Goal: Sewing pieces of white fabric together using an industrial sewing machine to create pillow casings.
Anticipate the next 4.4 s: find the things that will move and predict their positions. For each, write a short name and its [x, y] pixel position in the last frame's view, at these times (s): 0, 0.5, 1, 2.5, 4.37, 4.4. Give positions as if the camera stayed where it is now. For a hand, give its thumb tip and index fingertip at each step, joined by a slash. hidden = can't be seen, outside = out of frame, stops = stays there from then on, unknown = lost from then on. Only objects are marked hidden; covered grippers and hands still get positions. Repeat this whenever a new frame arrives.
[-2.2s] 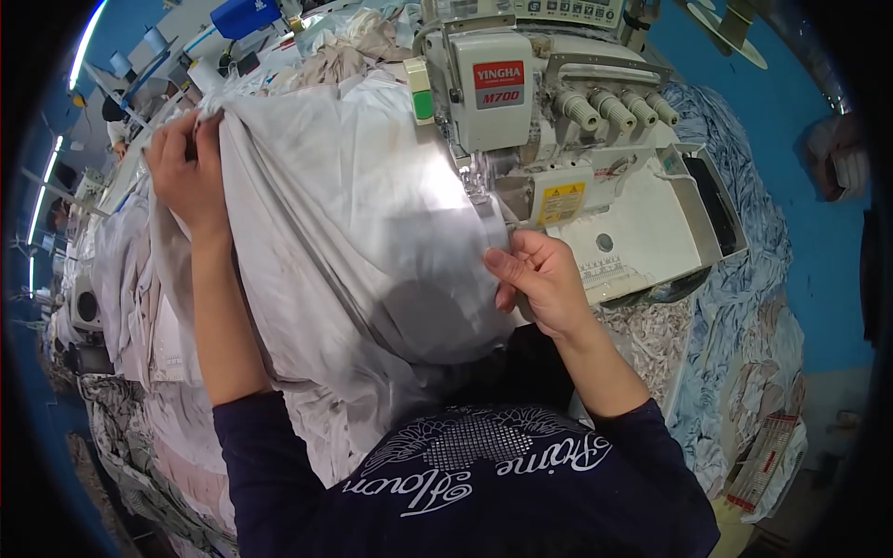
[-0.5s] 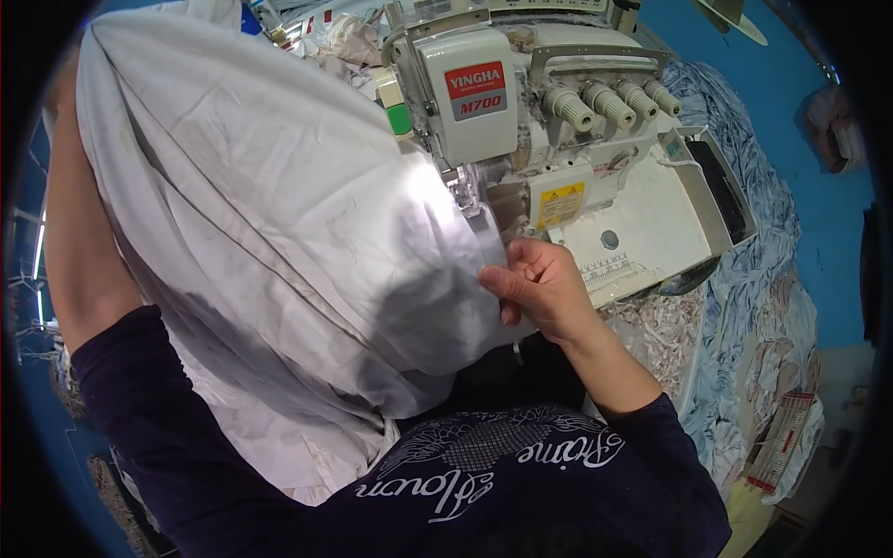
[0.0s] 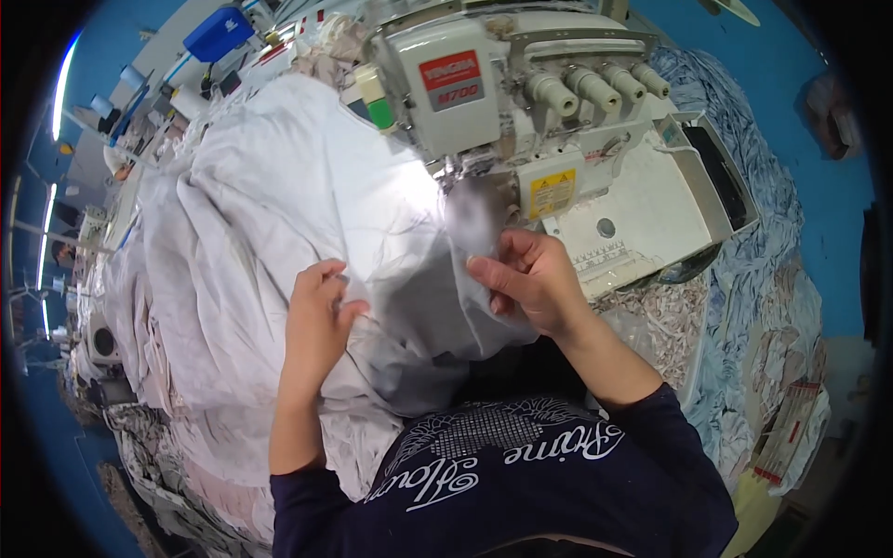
white fabric casing with pale pink backing: [328, 244] [337, 252] [339, 233] [284, 242] [268, 254] [269, 253]
left hand: [367, 307]/[348, 286] [251, 168]/[246, 162] [220, 109]/[215, 105] [434, 281]/[462, 259] [412, 272]/[455, 235] [413, 271]/[454, 233]
right hand: [470, 265]/[496, 280] [478, 262]/[497, 270] [475, 262]/[494, 270] [491, 270]/[473, 237] [491, 295]/[488, 300] [492, 291]/[489, 298]

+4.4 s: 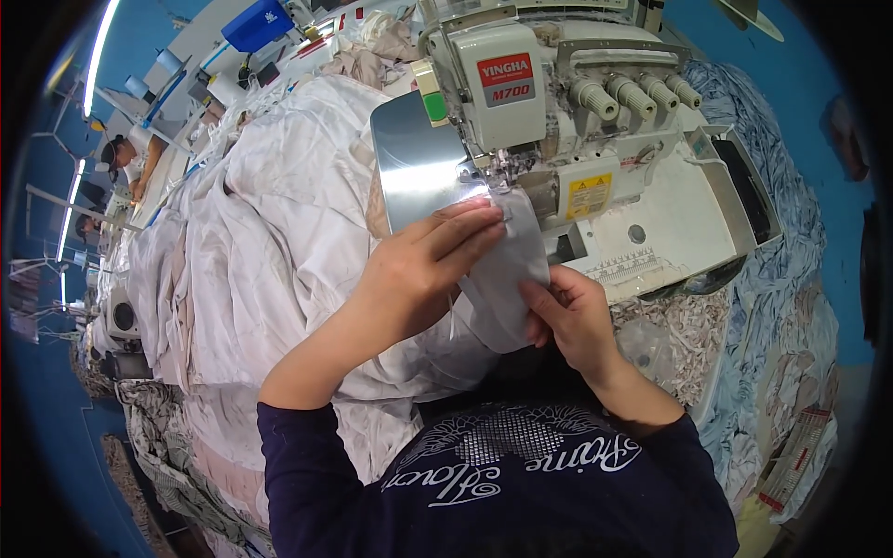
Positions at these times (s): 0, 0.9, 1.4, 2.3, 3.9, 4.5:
white fabric casing with pale pink backing: [307, 237] [372, 245] [368, 256] [289, 427] [305, 377] [394, 273]
left hand: [450, 264]/[494, 229] [396, 136]/[424, 110] [358, 237]/[364, 203] [232, 455]/[227, 433] [373, 447]/[410, 393] [256, 319]/[255, 291]
right hand: [525, 289]/[521, 296] [521, 245]/[527, 262] [492, 389]/[491, 377] [318, 409]/[304, 419] [557, 363]/[531, 301] [578, 349]/[595, 323]

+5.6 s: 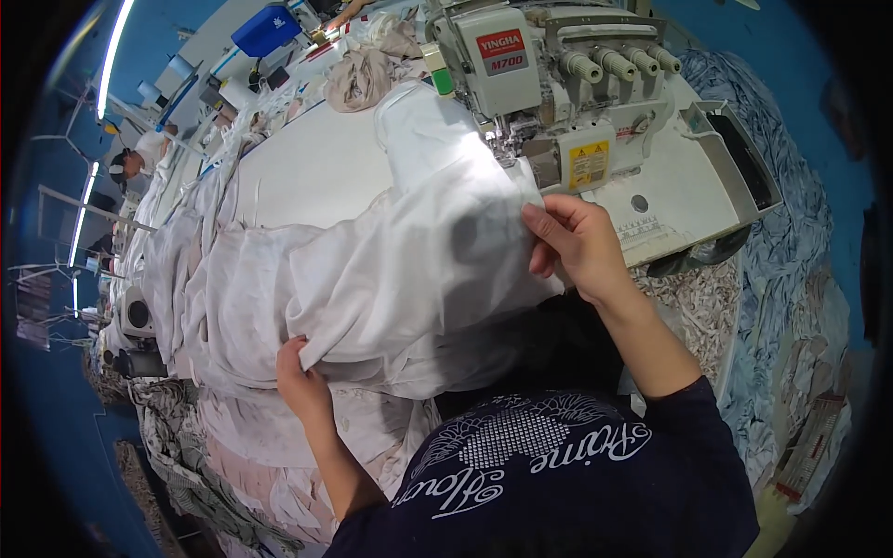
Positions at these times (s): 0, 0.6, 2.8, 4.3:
white fabric casing with pale pink backing: [398, 272] [389, 256] [361, 165] [406, 235]
left hand: [307, 354]/[296, 338] [213, 311]/[190, 293] unknown
right hand: [525, 213]/[522, 225] [526, 213]/[526, 225] [519, 227]/[525, 243] [521, 215]/[526, 236]

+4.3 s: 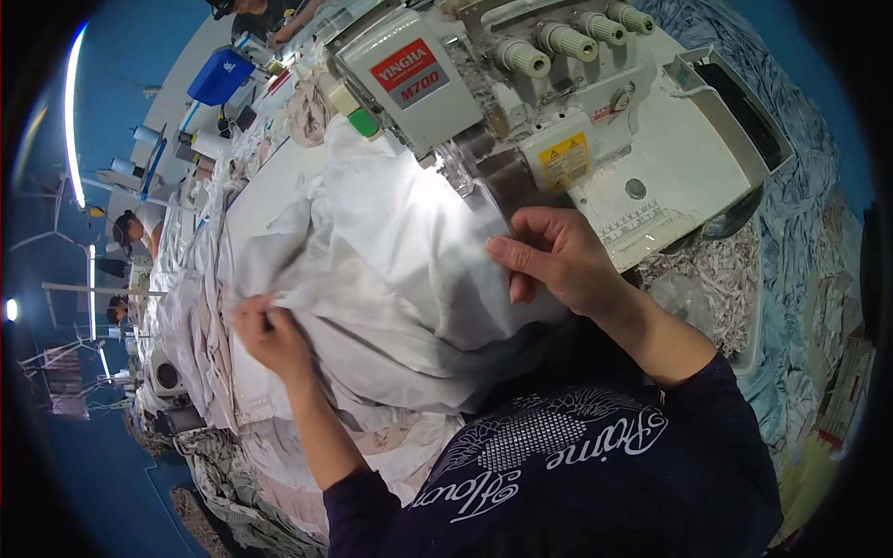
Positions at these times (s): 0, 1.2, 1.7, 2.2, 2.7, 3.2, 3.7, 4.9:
white fabric casing with pale pink backing: [384, 279] [388, 281] [371, 262] [341, 240] [319, 223] [330, 259] [353, 265] [361, 252]
left hand: [276, 303]/[273, 299] [268, 274]/[269, 260] [197, 211]/[198, 193] [153, 153]/[151, 144] [121, 90]/[118, 95] [159, 136]/[149, 152] [324, 291]/[325, 293] [206, 114]/[200, 120]

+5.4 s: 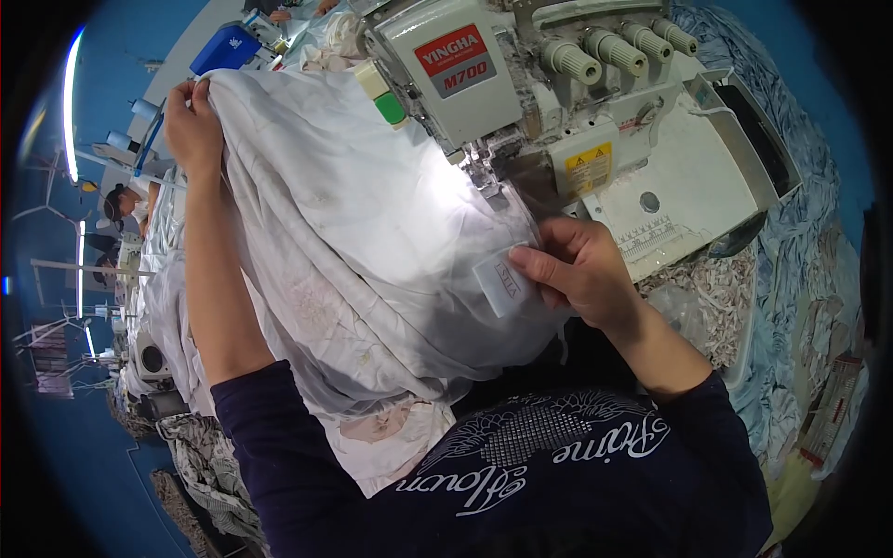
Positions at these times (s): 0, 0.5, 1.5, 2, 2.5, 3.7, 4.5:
white fabric casing with pale pink backing: [356, 244] [341, 218] [308, 248] [313, 236] [302, 230] [279, 252] [275, 245]
left hand: [202, 80]/[196, 87] [149, 47]/[142, 55] [473, 258]/[505, 226] [469, 277]/[488, 256] [455, 268]/[480, 238] [418, 173]/[428, 167] [434, 166]/[432, 150]
right hand: [516, 255]/[527, 272] [515, 255]/[530, 273] [533, 244]/[527, 259] [542, 256]/[554, 234] [529, 252]/[508, 231] [454, 395]/[457, 387] [453, 393]/[454, 386]

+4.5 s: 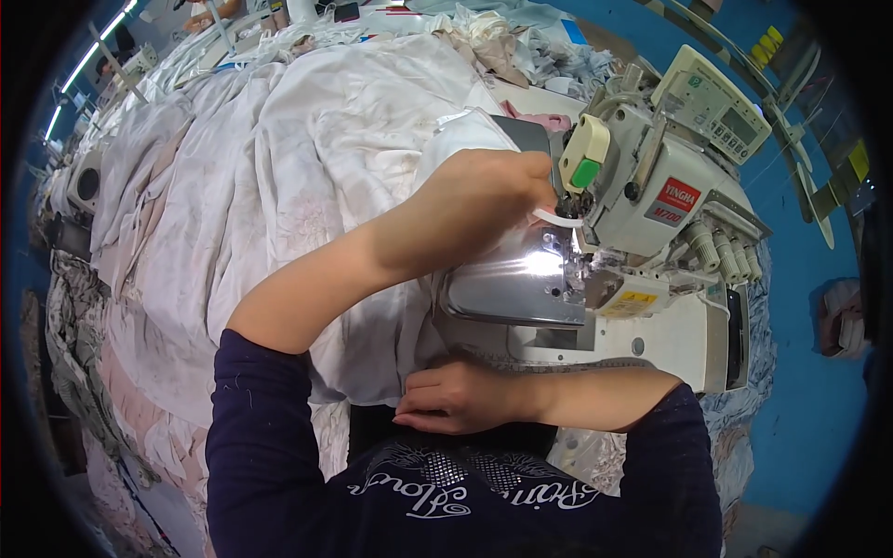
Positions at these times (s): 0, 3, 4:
white fabric casing with pale pink backing: [328, 174] hidden outside
right hand: [407, 422]/[410, 415] [425, 338]/[431, 331] [422, 337]/[418, 330]

